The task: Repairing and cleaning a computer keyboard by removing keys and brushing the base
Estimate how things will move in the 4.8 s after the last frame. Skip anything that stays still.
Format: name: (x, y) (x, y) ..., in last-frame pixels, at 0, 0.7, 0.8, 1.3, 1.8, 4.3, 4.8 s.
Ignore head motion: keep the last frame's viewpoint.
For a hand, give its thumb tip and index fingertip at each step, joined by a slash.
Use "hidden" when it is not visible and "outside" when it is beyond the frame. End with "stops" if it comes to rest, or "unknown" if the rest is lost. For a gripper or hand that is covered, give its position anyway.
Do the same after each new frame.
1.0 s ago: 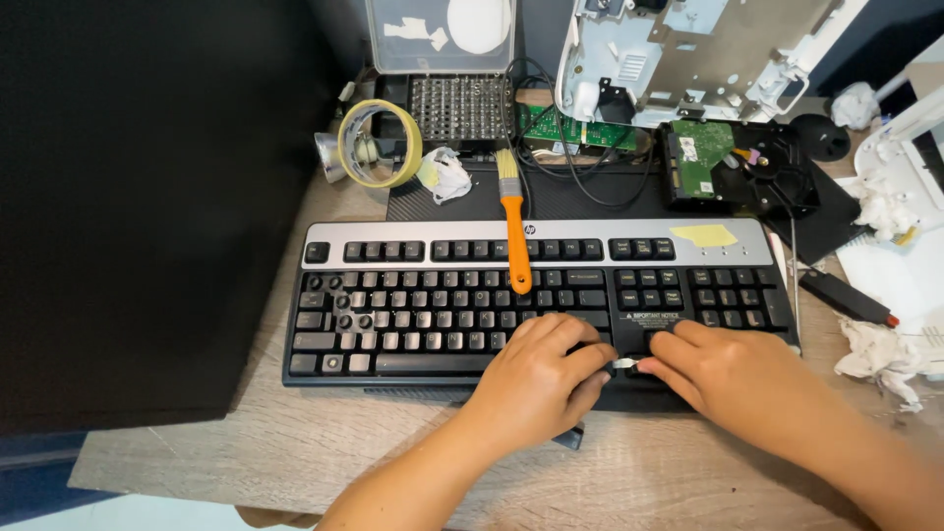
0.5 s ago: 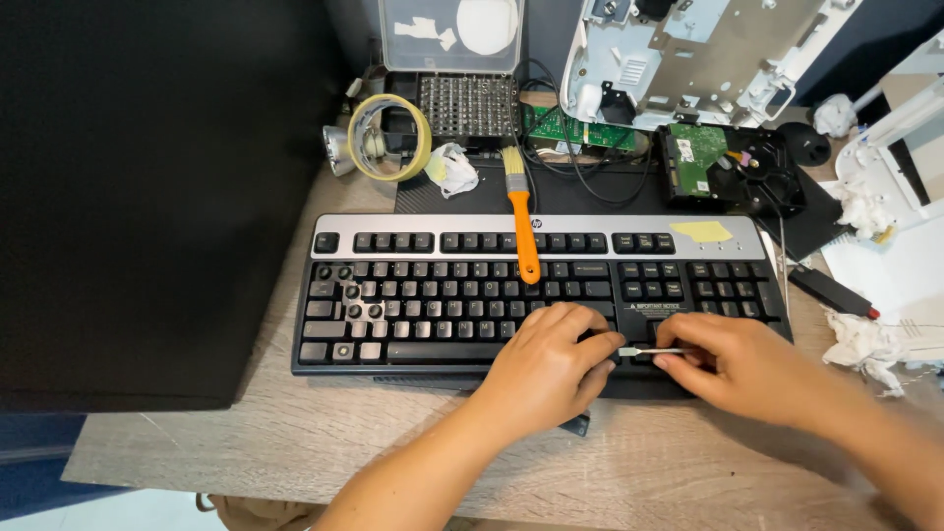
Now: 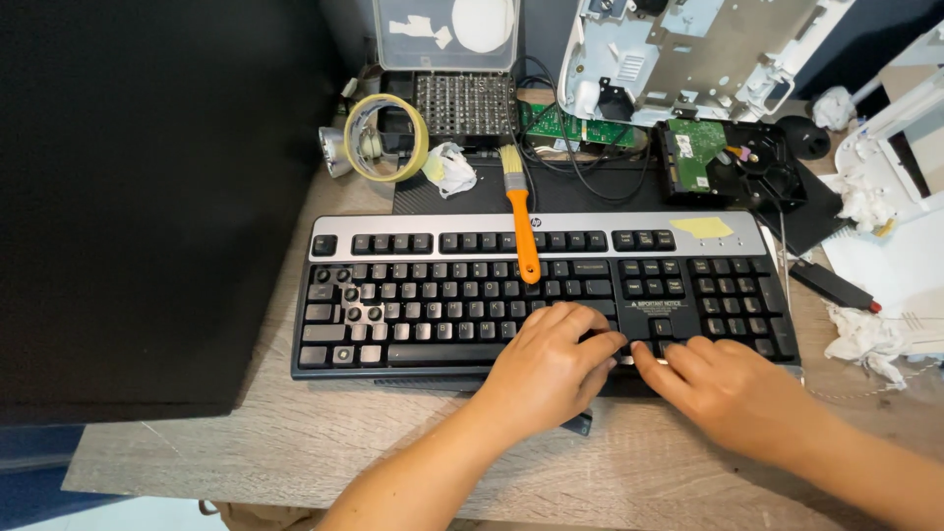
thin metal pry tool: (630, 360) (616, 364) (618, 365) (632, 367) (615, 369) (602, 365) (617, 368)
left hand: (610, 361)/(620, 342) (587, 363)/(620, 328) (586, 361)/(618, 329) (594, 356)/(615, 331) (595, 356)/(615, 339) (423, 409)/(435, 406) (579, 372)/(601, 337)
right hand: (675, 376)/(641, 352) (675, 382)/(622, 347) (678, 378)/(626, 342) (701, 390)/(651, 359) (664, 392)/(624, 351) (665, 375)/(614, 347) (662, 378)/(628, 351)

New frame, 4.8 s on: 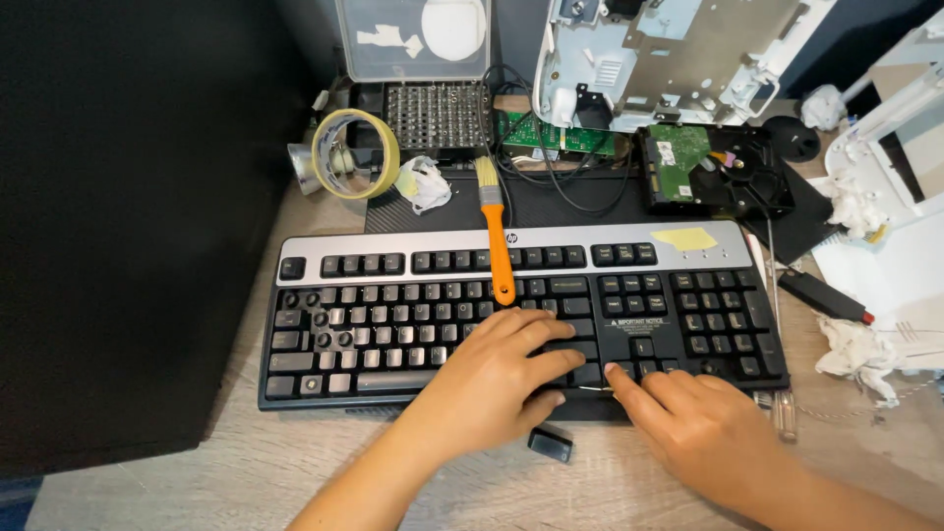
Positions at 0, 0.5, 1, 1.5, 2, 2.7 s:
thin metal pry tool: (600, 389) (592, 390) (634, 365) (619, 362) (621, 355) (612, 355)
left hand: (557, 399)/(579, 362) (570, 387)/(576, 361) (574, 382)/(578, 366) (577, 388)/(580, 373) (584, 391)/(582, 367) (593, 388)/(594, 359)
right hand: (646, 400)/(611, 372) (652, 398)/(603, 367) (665, 384)/(649, 361) (682, 379)/(651, 372) (638, 359)/(652, 358) (602, 324)/(648, 340)

